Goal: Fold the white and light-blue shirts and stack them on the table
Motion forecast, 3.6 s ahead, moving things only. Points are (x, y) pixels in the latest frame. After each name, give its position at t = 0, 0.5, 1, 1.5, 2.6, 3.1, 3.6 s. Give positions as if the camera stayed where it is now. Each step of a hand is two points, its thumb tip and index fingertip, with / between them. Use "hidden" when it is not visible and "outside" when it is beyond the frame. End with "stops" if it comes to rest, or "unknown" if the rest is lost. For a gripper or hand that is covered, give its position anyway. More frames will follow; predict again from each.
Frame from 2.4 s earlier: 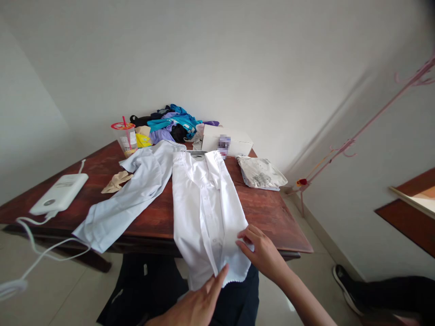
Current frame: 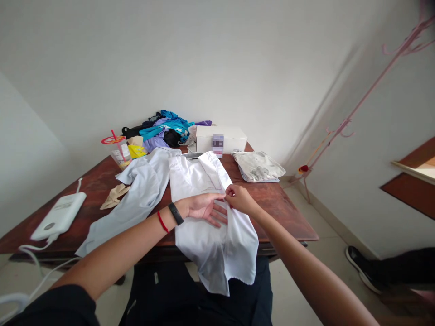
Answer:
white button-up shirt: (211, 217) (209, 218) (207, 218) (204, 216) (189, 221) (186, 218) (187, 218)
left hand: (228, 196)/(232, 208) (259, 262)/(261, 269) (232, 268)/(240, 279) (212, 318)/(217, 315) (226, 282)/(208, 217) (225, 285)/(231, 253) unknown
right hand: (227, 197)/(227, 198) (220, 211)/(226, 208) (240, 217)/(246, 219) (244, 252)/(246, 223) (207, 213)/(209, 207) (202, 228)/(192, 226) (223, 237)/(201, 236)

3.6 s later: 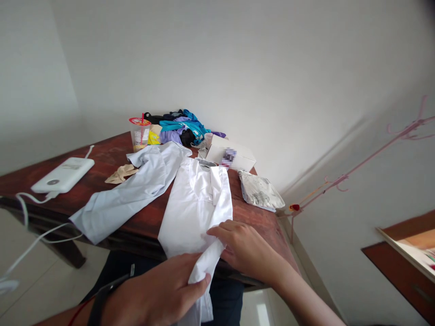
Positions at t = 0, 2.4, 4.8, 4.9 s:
white button-up shirt: (196, 217) (211, 253) hidden hidden
right hand: (225, 247)/(206, 238) outside unknown

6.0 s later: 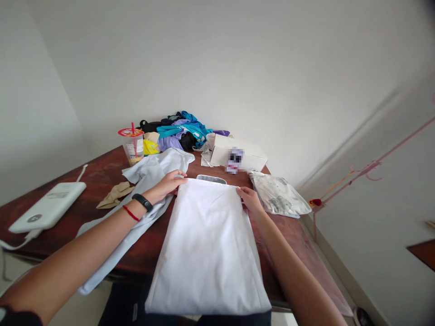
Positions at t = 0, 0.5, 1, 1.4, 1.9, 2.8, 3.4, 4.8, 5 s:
white button-up shirt: (209, 243) (209, 244) (212, 244) (210, 245) (213, 245) (210, 242) (219, 236) (209, 268) (210, 270)
left hand: (187, 179)/(187, 180) (192, 181)/(188, 180) (210, 210)/(217, 198) (207, 216)/(214, 197) (202, 236)/(214, 217) (153, 249)/(186, 240) (174, 236)/(181, 236) (145, 289)/(189, 273) (155, 292)/(189, 273)
right hand: (235, 188)/(236, 191) (239, 191)/(239, 190) (241, 192)/(240, 188) (237, 194)/(238, 189) (237, 196)/(239, 189) (252, 275)/(234, 245) (267, 241)/(267, 254) (270, 316)/(242, 281) (265, 311)/(240, 281)

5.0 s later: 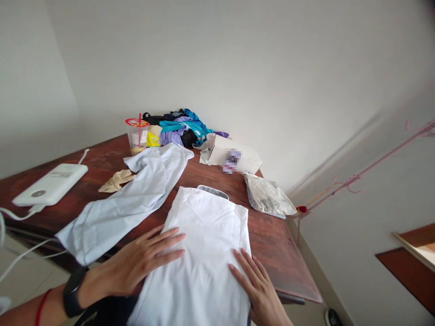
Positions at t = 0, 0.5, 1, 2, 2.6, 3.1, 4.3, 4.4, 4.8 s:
white button-up shirt: (203, 255) (217, 221) (214, 211) (211, 217) (214, 217) (217, 218) (224, 231) (232, 226) (281, 169)
left hand: (152, 270)/(186, 254) (174, 205)/(172, 224) (187, 204)/(183, 184) (209, 218)/(211, 202) unknown
right hand: (249, 295)/(229, 267) (251, 235)/(245, 235) (241, 214)/(237, 219) (209, 214)/(211, 198) (208, 228)/(212, 208) (239, 222)/(248, 208) (248, 237)/(238, 234) (258, 229)/(249, 224) (311, 158)/(306, 150)

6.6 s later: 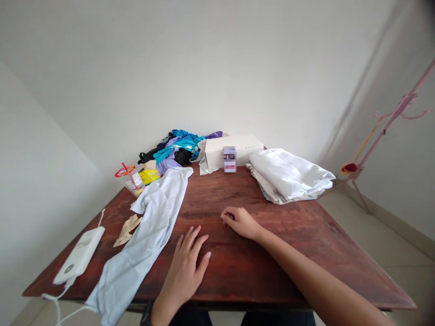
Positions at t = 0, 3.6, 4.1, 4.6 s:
right hand: (222, 216)/(223, 222) (224, 213)/(225, 218) (225, 210)/(226, 214) (226, 210)/(226, 214)

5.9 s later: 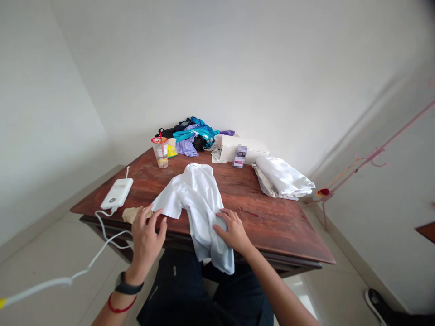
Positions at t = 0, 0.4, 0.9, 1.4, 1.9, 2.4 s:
light-blue shirt: (198, 206) (199, 209) (208, 214) (213, 216) (224, 227) (220, 225)
small beige cloth: (133, 215) (137, 207) (138, 186) (148, 186) stops
left hand: (168, 219)/(167, 211) (162, 219)/(159, 207) (167, 194)/(163, 185) (190, 211)/(191, 201) (223, 235)/(230, 222) (237, 237)/(244, 229)
right hand: (215, 227)/(215, 216) (215, 228)/(216, 224) (237, 229)/(237, 237) (233, 243)/(230, 244) (234, 226)/(228, 212) (229, 242)/(231, 217)

